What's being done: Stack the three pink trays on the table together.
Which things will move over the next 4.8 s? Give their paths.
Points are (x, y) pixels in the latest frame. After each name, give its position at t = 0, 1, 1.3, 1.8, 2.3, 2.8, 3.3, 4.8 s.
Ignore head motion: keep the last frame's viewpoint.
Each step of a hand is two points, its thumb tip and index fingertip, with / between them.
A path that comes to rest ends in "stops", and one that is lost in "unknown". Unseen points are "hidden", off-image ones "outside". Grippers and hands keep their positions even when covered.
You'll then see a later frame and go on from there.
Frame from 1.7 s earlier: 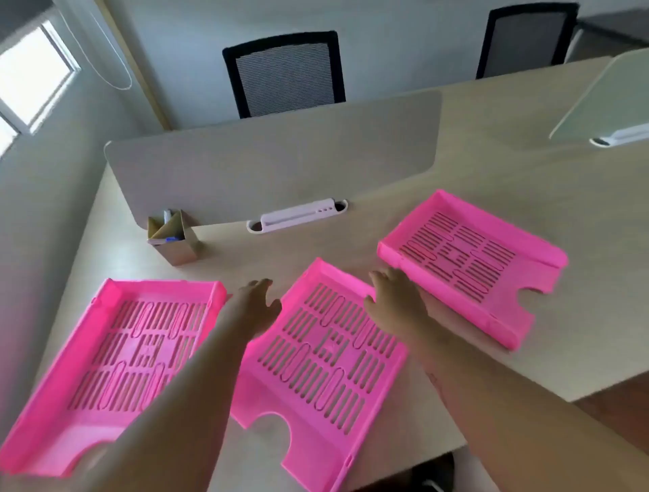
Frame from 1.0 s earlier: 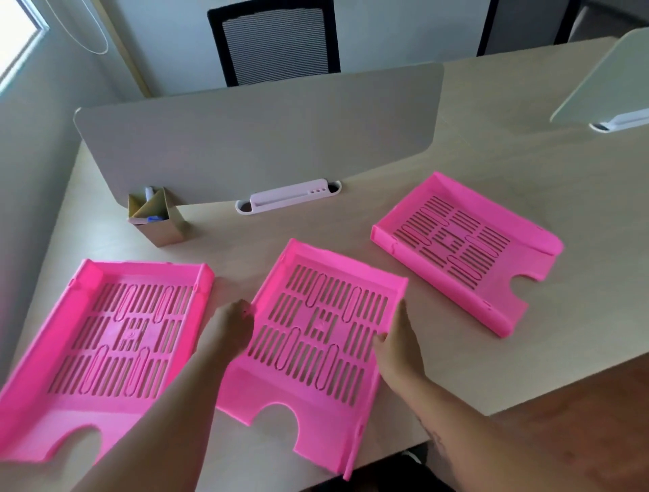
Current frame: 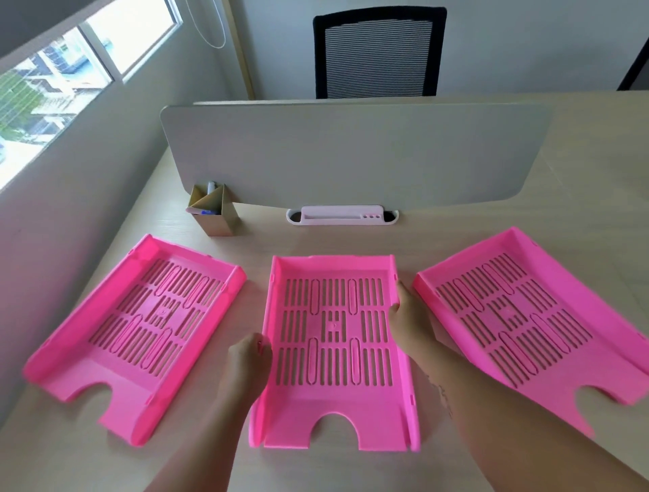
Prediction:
pink plastic letter tray: (334, 335) (351, 314) stops
pink plastic letter tray: (517, 320) (518, 322) (524, 330) (391, 290) (334, 338) (334, 323) (335, 323) (352, 299)
pink plastic letter tray: (154, 319) (154, 319) (154, 319) (154, 319) (154, 319) (154, 319) (154, 319) (172, 314)
left hand: (257, 349)/(264, 358) (464, 326)/(458, 335) (466, 326)/(468, 334) (312, 261)/(307, 266) (258, 310)/(257, 320) (264, 291)/(264, 307) (267, 364)/(277, 358) (69, 321)/(71, 324)
right hand: (402, 304)/(404, 277) (593, 301)/(597, 289) (613, 313)/(608, 312) (483, 291)/(492, 299) (412, 329)/(414, 337) (405, 316)/(407, 324) (405, 369)/(405, 355) (172, 307)/(185, 278)

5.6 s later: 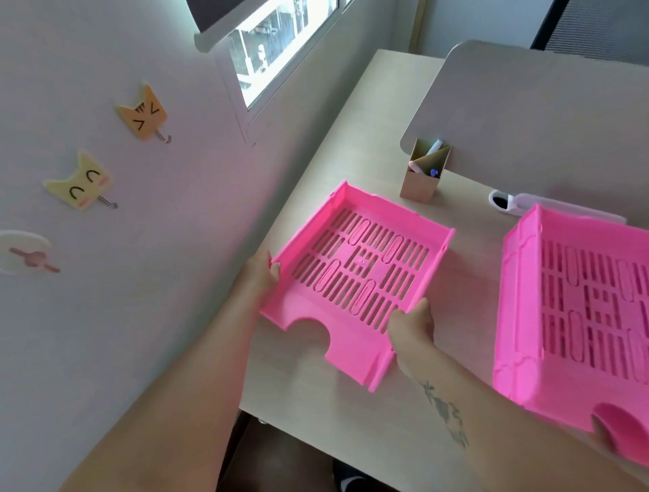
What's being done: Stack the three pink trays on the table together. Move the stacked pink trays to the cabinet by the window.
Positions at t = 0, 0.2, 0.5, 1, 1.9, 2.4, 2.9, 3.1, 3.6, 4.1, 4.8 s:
pink plastic letter tray: (578, 325) (578, 325) (578, 325) (578, 325) (578, 325) (582, 337) (602, 326) (593, 322) outside hidden hidden
pink plastic letter tray: (598, 314) (598, 314) (598, 314) (598, 314) (598, 314) (602, 321) (625, 301) (615, 298) outside hidden hidden
pink plastic letter tray: (355, 270) (364, 254) (408, 240) (606, 287) (615, 302) (617, 303) outside (641, 267) outside hidden hidden
left hand: (275, 263)/(269, 269) (285, 245)/(277, 251) (329, 241)/(322, 251) (567, 309)/(551, 321) (583, 341)/(555, 329) (576, 382)/(537, 360) (626, 333)/(586, 332) outside/(596, 356) unknown
right hand: (404, 315)/(411, 304) (434, 285)/(444, 269) (508, 279)/(520, 255) outside outside outside outside outside outside unknown

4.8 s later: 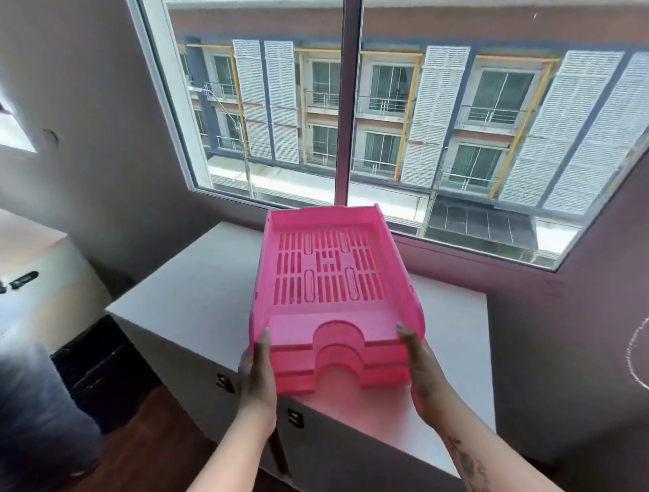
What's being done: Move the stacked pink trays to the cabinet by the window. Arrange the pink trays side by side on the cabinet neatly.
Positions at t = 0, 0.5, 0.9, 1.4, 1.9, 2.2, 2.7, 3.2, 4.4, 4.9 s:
pink plastic letter tray: (333, 314) (332, 316) (332, 316) (332, 316) (332, 316) (332, 316) (332, 316) (332, 316) (318, 300) (315, 296)
pink plastic letter tray: (331, 294) (335, 293) (335, 293) (335, 293) (335, 293) (335, 293) (328, 294) (333, 290) (437, 336) (433, 331)
pink plastic letter tray: (329, 272) (327, 271) (228, 233) (202, 250) (218, 260) stops
left hand: (264, 323)/(269, 321) (255, 291)/(269, 300) (137, 229)/(148, 231) (135, 248)/(143, 246) (160, 254)/(165, 255) (182, 218)/(183, 216) (276, 297)/(276, 287) (272, 282)/(279, 284) (327, 347)/(318, 318) (321, 342)/(313, 313)
right hand: (394, 322)/(386, 314) (401, 274)/(386, 281) (268, 253)/(262, 245) (219, 270)/(219, 260) (234, 281)/(244, 267) (257, 235)/(261, 241) (396, 300)/(403, 296) (398, 322)/(390, 322) (519, 391)/(507, 381) (391, 372)/(406, 346)

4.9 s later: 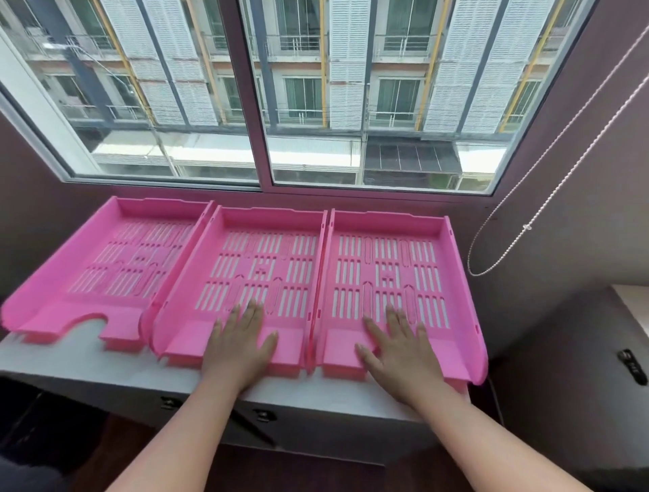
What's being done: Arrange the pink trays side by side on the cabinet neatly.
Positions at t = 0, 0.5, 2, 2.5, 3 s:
pink plastic letter tray: (258, 279) (249, 269) stops
pink plastic letter tray: (389, 284) (377, 276) stops
left hand: (275, 330)/(260, 299) (265, 316)/(251, 287) (180, 275)/(164, 248) (169, 292)/(165, 262) (168, 299)/(164, 261)
right hand: (355, 342)/(365, 309) (340, 331)/(348, 298) (297, 292)/(313, 262) (299, 300)/(316, 265) (295, 302)/(314, 265)

